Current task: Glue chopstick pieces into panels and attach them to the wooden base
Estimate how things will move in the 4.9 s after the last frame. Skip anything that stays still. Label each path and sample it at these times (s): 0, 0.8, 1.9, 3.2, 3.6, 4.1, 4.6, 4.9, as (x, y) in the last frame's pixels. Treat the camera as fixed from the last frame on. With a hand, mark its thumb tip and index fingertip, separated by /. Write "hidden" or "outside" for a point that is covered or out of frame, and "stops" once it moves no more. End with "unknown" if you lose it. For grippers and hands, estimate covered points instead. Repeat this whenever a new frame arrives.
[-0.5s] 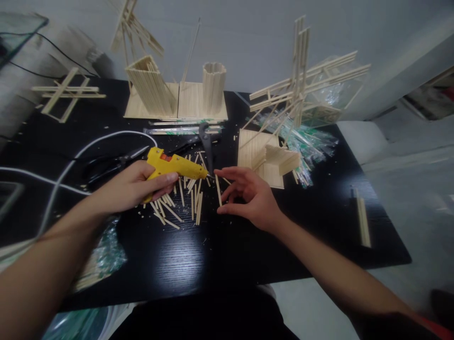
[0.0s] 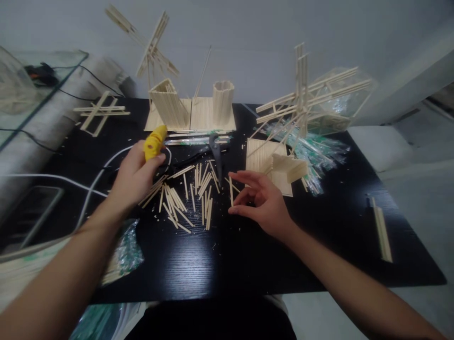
yellow hot glue gun: (154, 144) (173, 151) (171, 162) stops
short chopstick piece: (231, 192) (233, 188) (231, 191) (223, 201) (222, 200) (223, 204) (225, 206) (224, 207)
short chopstick piece: hidden (209, 214) (209, 214) (220, 201) (220, 200) (221, 203) (223, 206) (222, 207)
left hand: (163, 156)/(163, 153) (188, 178)/(185, 170) (208, 232)/(211, 199) (218, 221)/(221, 187) (218, 220)/(221, 185) (218, 224)/(224, 184) (218, 231)/(225, 187) (219, 234)/(227, 187)
right hand: (229, 213)/(239, 176) (228, 204)/(238, 174) (226, 208)/(234, 176) (219, 223)/(228, 175) (220, 227)/(229, 175) (227, 203)/(224, 200) (226, 207)/(225, 206) (224, 209)/(223, 208)

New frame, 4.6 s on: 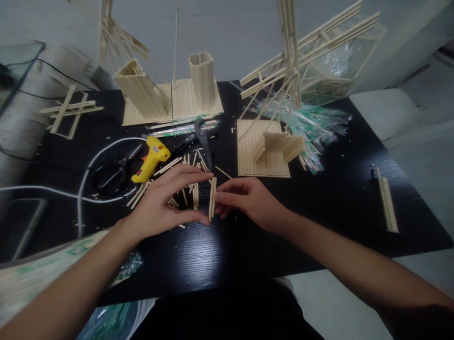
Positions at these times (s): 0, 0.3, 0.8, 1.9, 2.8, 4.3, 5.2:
short chopstick piece: (214, 197) (212, 199) (211, 200) (212, 195) (216, 195) (205, 186) (212, 183)
short chopstick piece: (211, 197) (210, 199) (209, 200) (210, 194) (214, 195) (205, 188) (212, 182)
left hand: (209, 224)/(212, 177) (211, 227)/(214, 177) (211, 224)/(211, 181) (209, 200)/(212, 193) (212, 201)/(214, 196) (195, 177)/(191, 177) (202, 181)/(199, 186)
right hand: (213, 198)/(214, 197) (211, 201)/(212, 199) (211, 206)/(211, 201) (217, 201)/(213, 199) (218, 200)/(214, 199) (226, 180)/(231, 186) (224, 181)/(226, 190)

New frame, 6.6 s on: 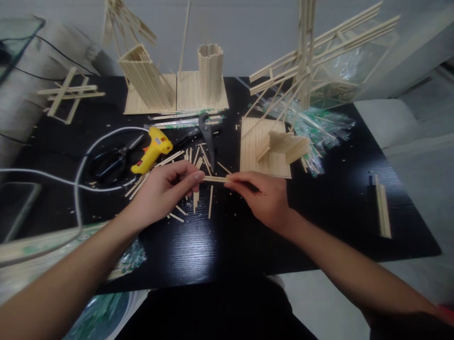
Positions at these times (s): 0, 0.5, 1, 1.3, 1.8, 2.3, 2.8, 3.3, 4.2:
short chopstick piece: (215, 179) (216, 178) (215, 178) (216, 176) (217, 179) (217, 179) (223, 190) (214, 185) (211, 189)
short chopstick piece: (215, 178) (216, 176) (215, 176) (216, 175) (217, 177) (217, 177) (223, 188) (214, 184) (211, 186)
left hand: (204, 175)/(198, 187) (201, 174)/(197, 183) (201, 174)/(194, 186) (202, 172)/(196, 184) (202, 174)/(194, 185) (202, 172)/(195, 186) (208, 184)/(205, 191) (205, 183)/(202, 190) (197, 173)/(195, 187)
right hand: (227, 183)/(225, 180) (225, 183)/(228, 183) (227, 178)/(228, 184) (237, 168)/(230, 179) (233, 170)/(231, 171) (225, 180)/(220, 186) (214, 197)/(213, 190) (216, 190)/(220, 197) (216, 192)/(213, 187)

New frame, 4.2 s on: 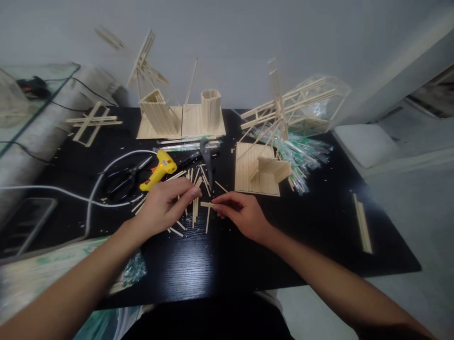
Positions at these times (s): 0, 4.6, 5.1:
short chopstick piece: (209, 205) (209, 200) (215, 195)
left hand: (197, 192)/(195, 203) outside (215, 186)/(209, 194)

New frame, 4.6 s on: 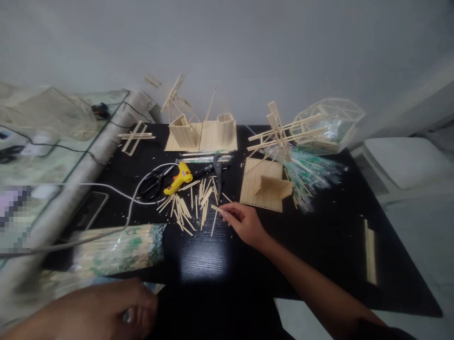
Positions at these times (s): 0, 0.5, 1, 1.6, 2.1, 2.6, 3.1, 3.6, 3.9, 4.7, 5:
short chopstick piece: (216, 209) (221, 205) (226, 206) (226, 210) (223, 210) (225, 210) (224, 211) (225, 211) (224, 210) (231, 200) (229, 205)
short chopstick piece: (216, 207) (221, 206) (225, 206) (225, 210) (222, 210) (224, 210) (223, 211) (224, 211) (223, 210) (230, 200) (228, 205)
left hand: (141, 326)/(142, 330) (222, 198)/(217, 203) (225, 207)/(227, 205) (224, 213)/(224, 213) (221, 213)/(221, 214) (222, 213)/(223, 212) (222, 213)/(222, 213) (223, 212)/(223, 212) (222, 212)/(221, 212) (214, 193)/(211, 197) (203, 193)/(201, 197)
right hand: (221, 214)/(218, 210) (222, 213)/(223, 208) (223, 211)/(223, 209) (224, 212)/(221, 212) (222, 211)/(219, 212) (223, 212)/(221, 213) (222, 211)/(220, 213) (223, 212)/(221, 213) (223, 211)/(220, 212) (227, 207)/(228, 191) (228, 208)/(228, 195)

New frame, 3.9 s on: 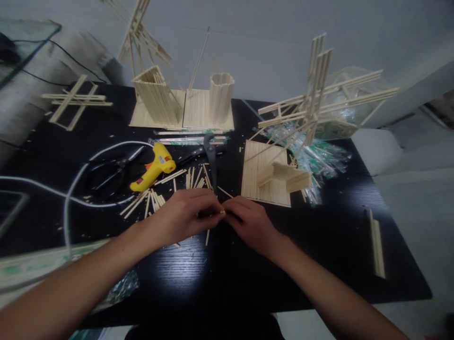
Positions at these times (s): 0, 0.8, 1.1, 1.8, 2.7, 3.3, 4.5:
yellow hot glue gun: (156, 166) (156, 166) (156, 166) (156, 166) (161, 156) (173, 172) (169, 172)
short chopstick piece: (223, 212) (233, 197) (229, 203) (230, 202) (233, 198) hidden (202, 210)
short chopstick piece: (222, 212) (231, 196) (228, 203) (228, 202) (231, 198) hidden (200, 211)
left hand: (223, 215)/(220, 215) (211, 189)/(206, 194) (193, 189)/(190, 195) (184, 187)/(183, 182) (175, 165)/(172, 168) (178, 177)/(179, 191) (190, 186)/(186, 182)
right hand: (221, 212)/(217, 213) (227, 206)/(228, 185) (228, 207)/(228, 190) (228, 203)/(233, 188) (232, 204)/(237, 182) (229, 208)/(235, 184) (206, 231)/(194, 223)

